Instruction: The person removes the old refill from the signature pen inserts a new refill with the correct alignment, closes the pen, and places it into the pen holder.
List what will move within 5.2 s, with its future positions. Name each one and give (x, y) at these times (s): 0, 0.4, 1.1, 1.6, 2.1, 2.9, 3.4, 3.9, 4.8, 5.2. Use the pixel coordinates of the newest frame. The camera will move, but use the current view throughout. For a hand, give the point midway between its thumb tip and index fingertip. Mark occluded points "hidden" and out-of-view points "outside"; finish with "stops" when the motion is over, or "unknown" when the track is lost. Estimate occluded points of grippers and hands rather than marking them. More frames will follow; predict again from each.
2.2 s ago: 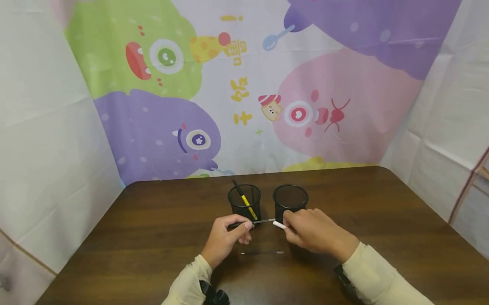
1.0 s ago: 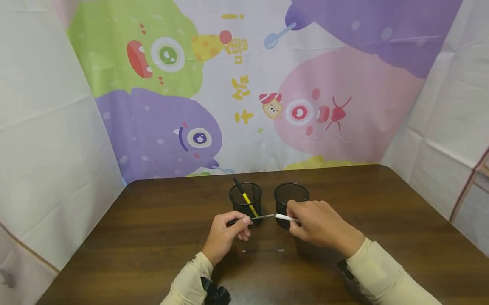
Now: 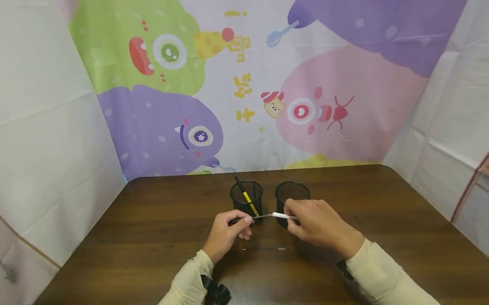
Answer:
white pen barrel: (283, 216) (281, 216) (274, 218) (270, 219) stops
right hand: (287, 215) (285, 214) (277, 216) (273, 218) (272, 217) stops

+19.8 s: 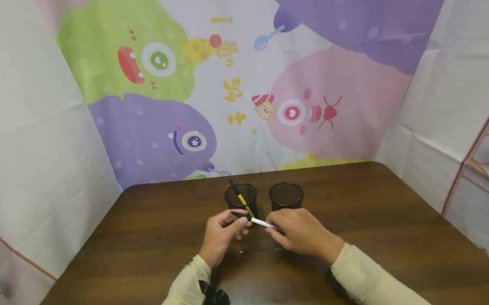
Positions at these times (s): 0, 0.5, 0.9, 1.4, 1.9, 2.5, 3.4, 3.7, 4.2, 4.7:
white pen barrel: (263, 224) (261, 225) (258, 227) (256, 233) (255, 235) (255, 233) (246, 216) (244, 211) (237, 192) (233, 188)
black pen grip with refill: (241, 216) (244, 214) (243, 215) (242, 215) (241, 214) (241, 211) (233, 192) (231, 188) (220, 172) (215, 169)
left hand: (245, 213) (246, 212) (245, 213) (244, 212) (242, 210) (243, 208) (236, 191) (234, 186) (224, 172) (220, 170)
right hand: (265, 225) (263, 228) (261, 231) (259, 230) (261, 230) (260, 232) (258, 235) stops

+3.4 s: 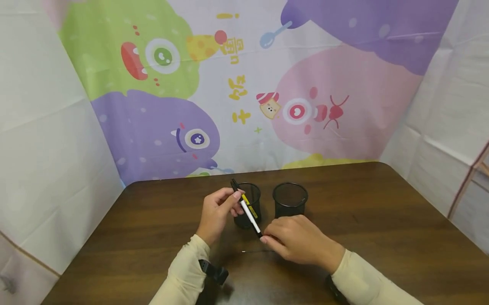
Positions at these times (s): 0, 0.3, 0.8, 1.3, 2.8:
white pen barrel: (250, 216) (248, 212) (240, 192) (236, 187) (239, 202)
black pen grip with refill: (237, 192) (234, 188) (223, 171) (219, 169) (230, 184)
left hand: (240, 191) (237, 186) (228, 172) (223, 169) (233, 183)

